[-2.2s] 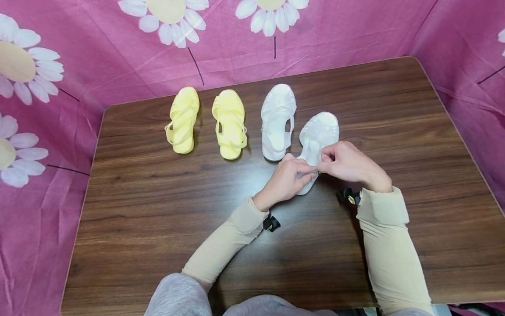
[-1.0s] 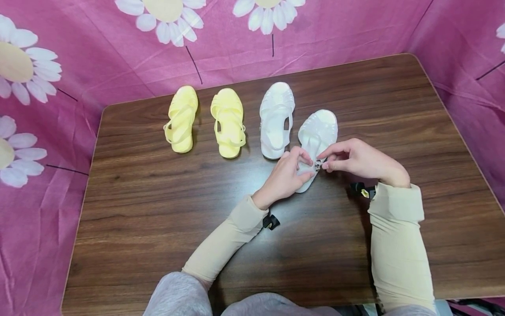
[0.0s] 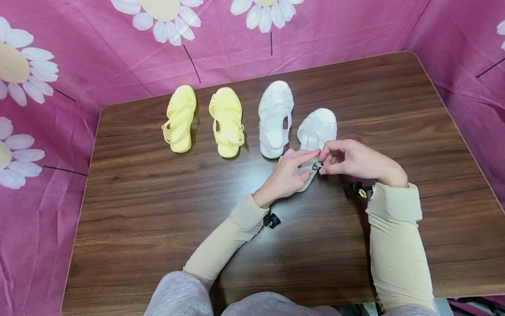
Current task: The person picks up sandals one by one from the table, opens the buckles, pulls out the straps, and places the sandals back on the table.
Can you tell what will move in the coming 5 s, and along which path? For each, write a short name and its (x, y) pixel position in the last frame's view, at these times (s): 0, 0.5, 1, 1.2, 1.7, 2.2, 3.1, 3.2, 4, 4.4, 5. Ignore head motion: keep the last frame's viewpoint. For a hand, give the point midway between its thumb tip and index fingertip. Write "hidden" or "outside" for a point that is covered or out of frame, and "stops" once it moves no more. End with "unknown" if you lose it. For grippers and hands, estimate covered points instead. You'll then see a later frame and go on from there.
left hand: (322, 161) (321, 159) (320, 154) (323, 157) (321, 155) (318, 153) (313, 148) (313, 148) (318, 151) stops

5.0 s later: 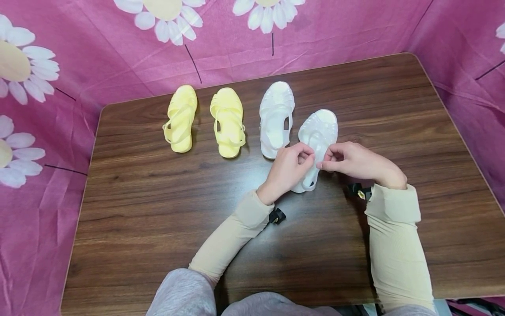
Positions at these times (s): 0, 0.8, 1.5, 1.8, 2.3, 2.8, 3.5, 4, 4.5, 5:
white jelly sandal: (315, 148) (314, 150) (315, 149) (314, 149) (314, 149) (315, 150) (320, 139) (324, 129) (327, 122) (327, 118)
left hand: (319, 156) (318, 169) (311, 162) (305, 162) (304, 171) (308, 170) (321, 163) (326, 149) (327, 147) (330, 148)
right hand: (332, 167) (331, 167) (331, 168) (330, 169) (328, 173) (331, 173) (337, 160) (340, 146) (345, 138) (346, 136)

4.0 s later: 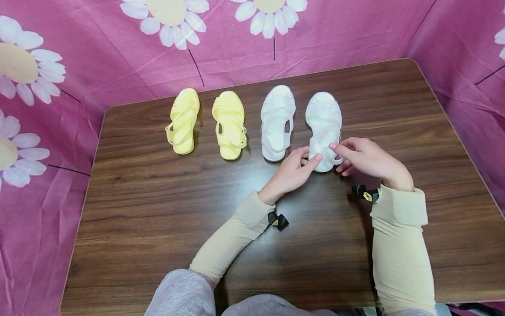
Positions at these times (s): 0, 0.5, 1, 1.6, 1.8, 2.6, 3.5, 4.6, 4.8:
white jelly sandal: (324, 132) (327, 125) (327, 121) stops
left hand: (326, 152) (328, 149) (330, 151) (331, 156) (326, 153) (220, 126) (229, 131) (241, 146) (241, 146)
right hand: (340, 149) (346, 141) (346, 139) (347, 141) (349, 140) (299, 118) (245, 131) (245, 141) (245, 143)

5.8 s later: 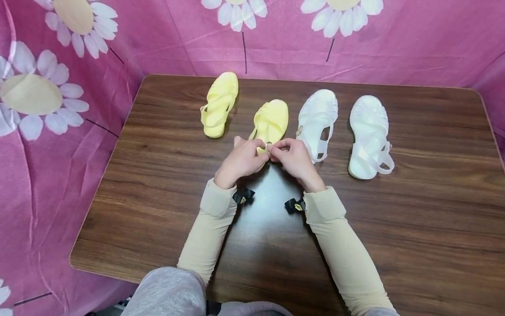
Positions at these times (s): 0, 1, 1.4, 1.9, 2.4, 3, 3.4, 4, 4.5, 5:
yellow jelly sandal: (266, 133) (255, 137) stops

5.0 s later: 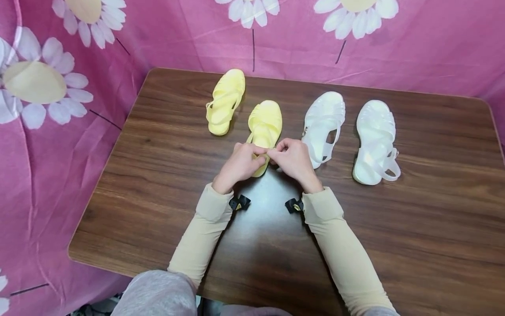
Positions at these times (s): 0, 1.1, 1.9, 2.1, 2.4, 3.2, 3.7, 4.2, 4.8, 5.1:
left hand: (273, 154) (271, 152) (264, 134) (268, 138) (268, 140) (268, 138) (267, 137) stops

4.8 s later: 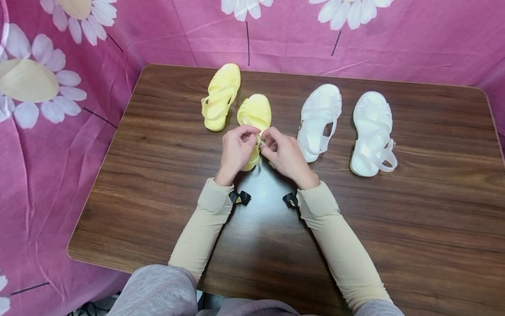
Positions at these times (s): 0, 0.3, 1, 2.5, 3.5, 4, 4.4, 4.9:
left hand: (260, 132) (259, 131) (256, 130) (247, 121) (255, 131) (243, 127) (246, 139) (247, 140)
right hand: (268, 143) (268, 143) (268, 145) (268, 145) (261, 158) stops

